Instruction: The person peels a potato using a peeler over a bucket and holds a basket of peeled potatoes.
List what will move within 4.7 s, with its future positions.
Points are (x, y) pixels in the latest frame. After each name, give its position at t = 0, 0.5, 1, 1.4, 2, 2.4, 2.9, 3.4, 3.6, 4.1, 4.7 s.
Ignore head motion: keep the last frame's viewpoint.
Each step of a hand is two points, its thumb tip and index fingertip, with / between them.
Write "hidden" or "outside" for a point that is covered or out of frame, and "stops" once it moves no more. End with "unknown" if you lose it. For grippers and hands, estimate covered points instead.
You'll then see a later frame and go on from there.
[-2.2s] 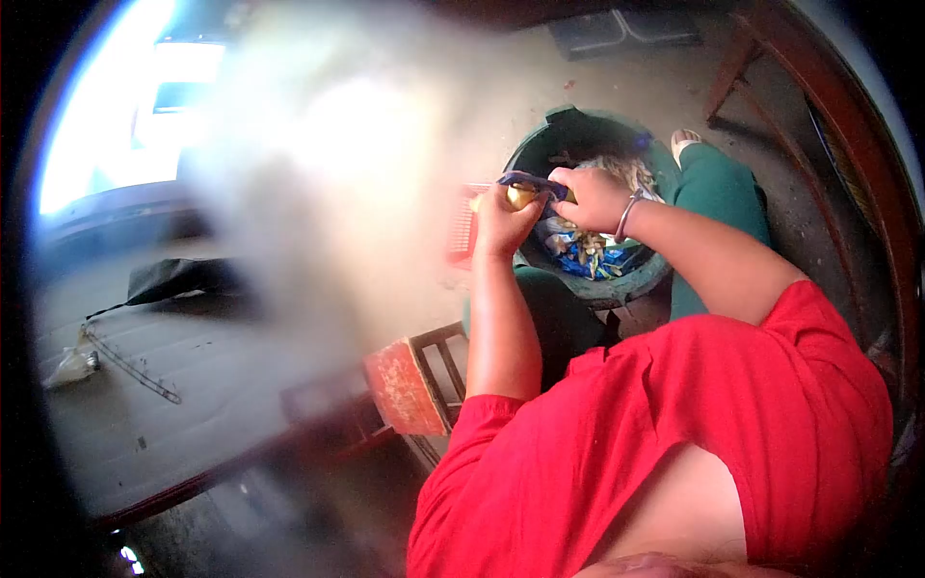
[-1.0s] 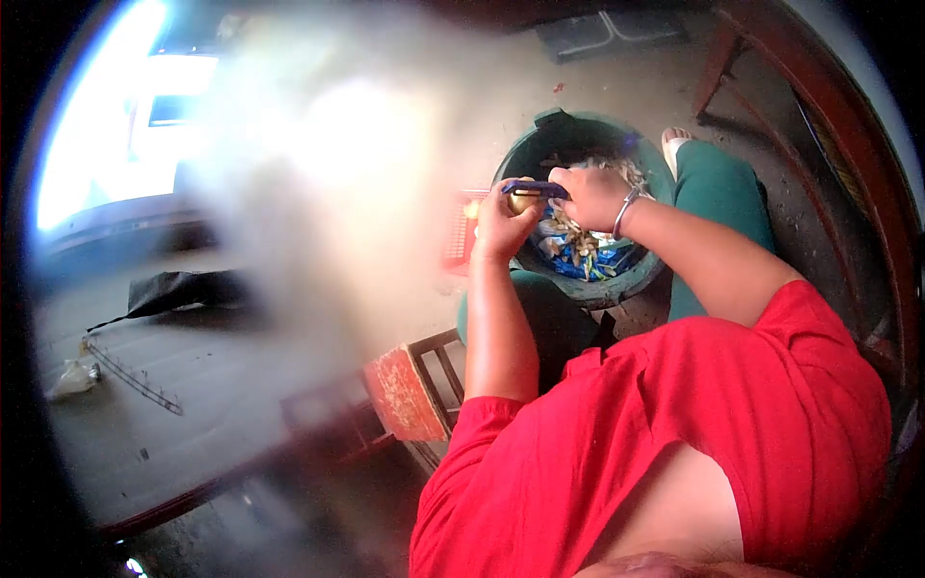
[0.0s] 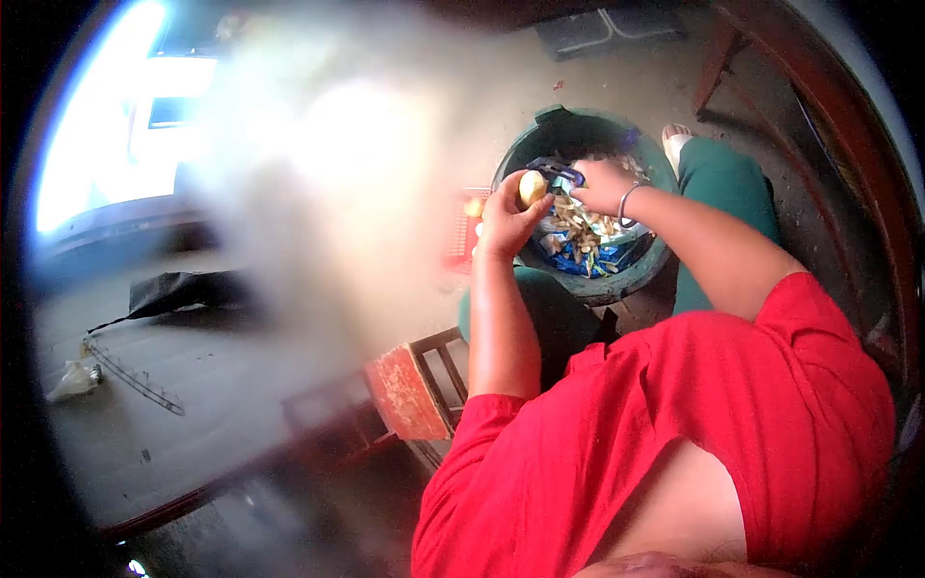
purple vegetable peeler: (559, 171) (549, 180) (555, 169) (554, 169) (558, 165) (552, 172) (548, 184) (563, 161) (553, 179) (560, 168) (551, 188)

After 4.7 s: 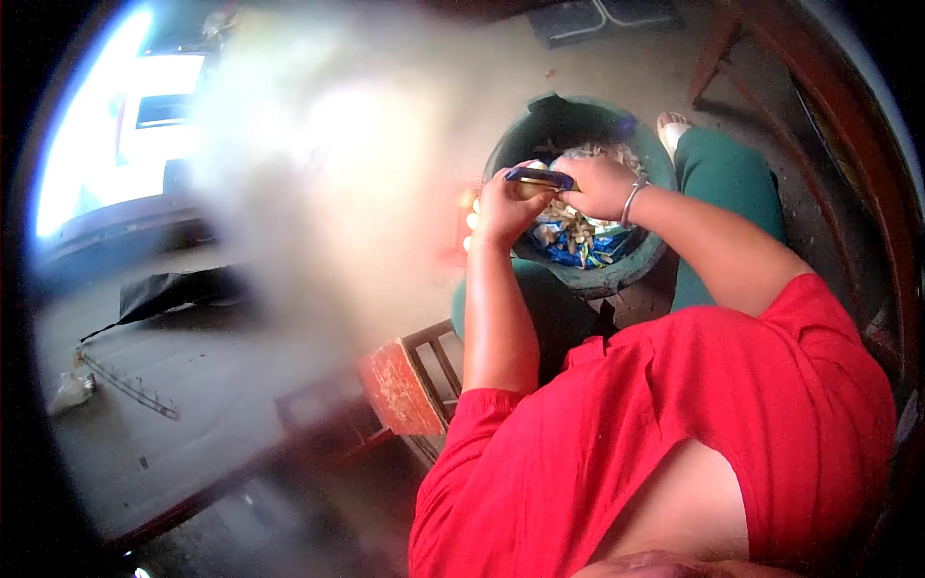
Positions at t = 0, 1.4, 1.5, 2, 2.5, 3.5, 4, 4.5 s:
purple vegetable peeler: (545, 178) (554, 165) (554, 165) (555, 168) (554, 167) (552, 171) (573, 147) (558, 157)
right hand: (566, 194)/(562, 177) (563, 188)/(572, 173) (564, 189)/(573, 175) (567, 193)/(574, 177) (562, 190)/(578, 177) (563, 193)/(571, 179) (559, 156)/(567, 149) (559, 182)/(561, 168)

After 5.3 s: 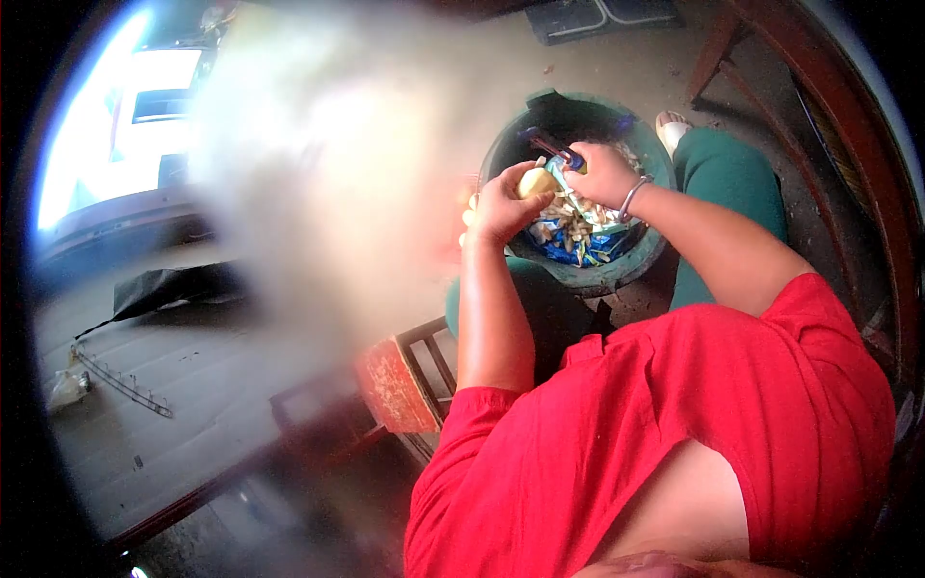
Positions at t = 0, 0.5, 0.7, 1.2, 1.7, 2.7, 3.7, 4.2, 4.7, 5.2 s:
peeled yellow potato: (536, 182) (536, 183) (539, 186) (546, 193) (548, 196) stops
purple vegetable peeler: (558, 150) (553, 157) (552, 155) (549, 163) (548, 167) (548, 172) (548, 176) stops
left hand: (551, 196)/(535, 165) (551, 196)/(535, 167) (550, 199)/(536, 170) (560, 209)/(551, 180) (561, 211)/(554, 183) stops
right hand: (563, 171)/(569, 162) (563, 181)/(567, 171) (561, 178)/(562, 165) (564, 181)/(562, 167) (565, 184)/(568, 171) (567, 188)/(572, 177) (570, 192)/(572, 183) stops

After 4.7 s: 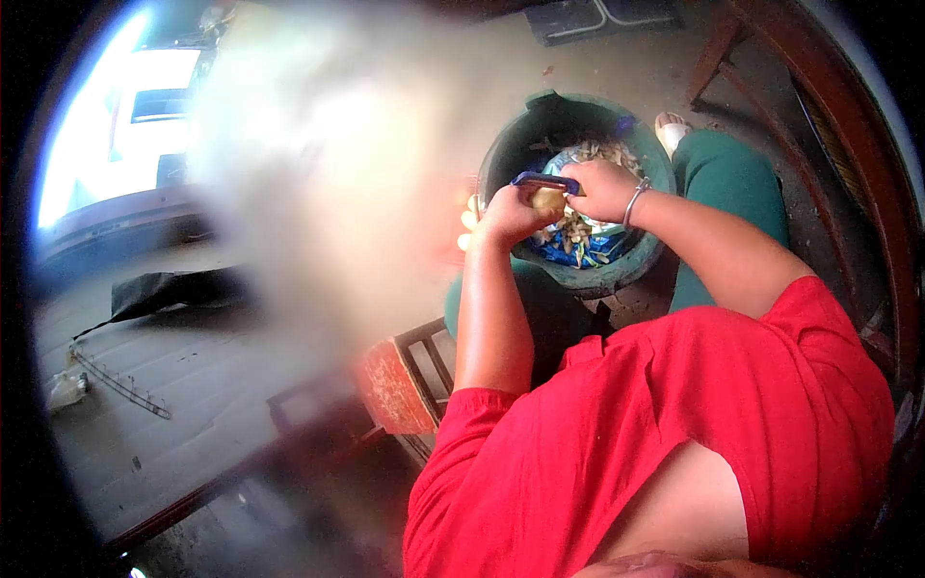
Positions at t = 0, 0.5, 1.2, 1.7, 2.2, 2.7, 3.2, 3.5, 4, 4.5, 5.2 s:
peeled yellow potato: (548, 202) (548, 202) (547, 201) (548, 201) (548, 201) (533, 193) (472, 186) hidden hidden hidden hidden
purple vegetable peeler: (549, 182) (549, 182) (549, 181) (549, 181) (549, 181) (551, 183) (553, 184) (556, 188) (552, 197) (544, 212) (550, 221)
red plastic basket: (452, 221) (452, 221) (452, 221) (452, 221) (452, 221) (452, 221) (452, 221) (452, 221) (452, 221) (452, 221) (416, 217)
left hand: (560, 213)/(558, 192) (559, 215)/(556, 192) (558, 213)/(555, 192) (558, 215)/(555, 192) (559, 213)/(556, 192) (539, 204)/(531, 180) (483, 196)/(469, 178) (428, 208)/(419, 196) (435, 242)/(414, 225) (434, 243)/(423, 237) (442, 246)/(424, 242)
right hand: (570, 199)/(571, 188) (570, 199)/(571, 188) (567, 199)/(572, 189) (568, 199)/(572, 189) (566, 199)/(573, 190) (569, 199)/(574, 189) (566, 203)/(568, 189) (569, 204)/(572, 193) (566, 215)/(566, 202) (556, 226)/(552, 213) (560, 234)/(554, 221)

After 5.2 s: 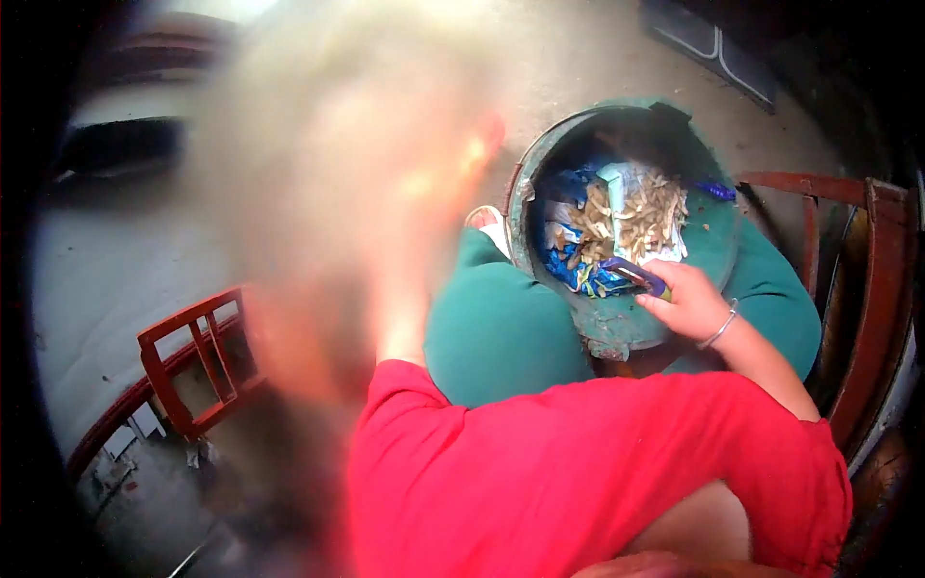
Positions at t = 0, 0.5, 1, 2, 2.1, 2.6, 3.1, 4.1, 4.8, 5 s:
purple vegetable peeler: (637, 276) (631, 274) (629, 275) (623, 279) (624, 280) (627, 285) (643, 282) (728, 243) (811, 388) (831, 435)
red plastic basket: (451, 166) (451, 166) (454, 173) (445, 162) (447, 160) (468, 165) (437, 127) (594, 239) (708, 351) (759, 400)
left hand: (434, 193)/(408, 174) (471, 222)/(454, 197) (475, 232)/(463, 224) (403, 191)/(393, 186) (396, 185)/(386, 179) (377, 189)/(373, 185) (266, 191)/(268, 176) (444, 192)/(439, 175) (529, 207)/(504, 188) (613, 239)/(567, 196)
right hand: (644, 303)/(641, 278) (640, 302)/(640, 280) (636, 302)/(638, 281) (634, 304)/(634, 285) (633, 306)/(633, 286) (639, 310)/(639, 288) (649, 310)/(651, 290) (705, 267)/(701, 264) (747, 451)/(747, 425) (768, 486)/(770, 469)

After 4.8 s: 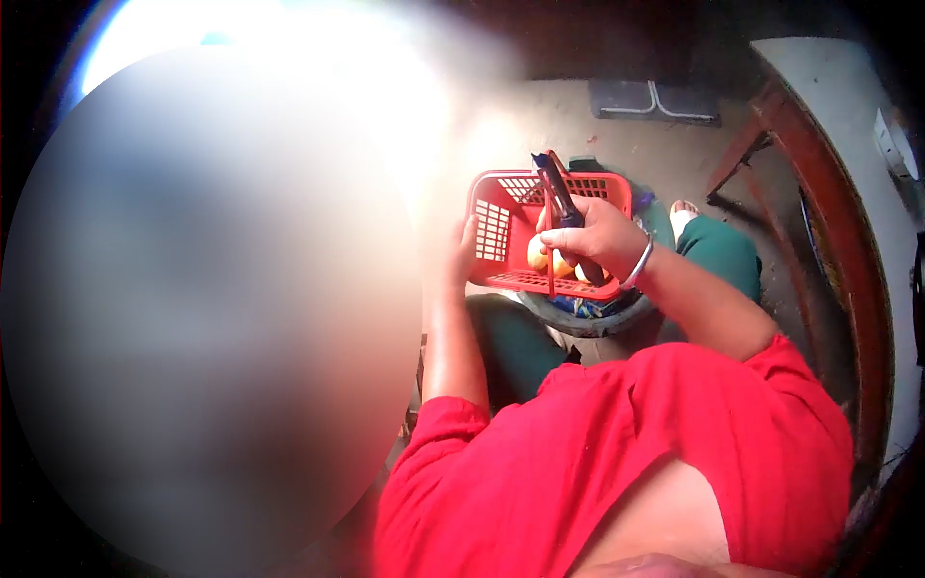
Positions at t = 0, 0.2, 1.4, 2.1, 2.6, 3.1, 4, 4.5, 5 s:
purple vegetable peeler: (561, 198) (586, 203) (630, 208) (737, 221) stops
red plastic basket: (546, 233) (565, 229) (649, 259) (500, 240) (428, 276) (401, 262) (438, 291) stops
left hand: (476, 217)/(474, 219) (485, 204)/(481, 204) (622, 226)/(623, 214) (463, 193)/(447, 197) (382, 232)/(367, 238) (360, 257)/(362, 264) (421, 272)/(413, 280) stops
right hand: (548, 240)/(545, 232) (568, 247)/(565, 240) (629, 261)/(625, 249) (741, 248)/(741, 230) (743, 234)/(743, 222) stops

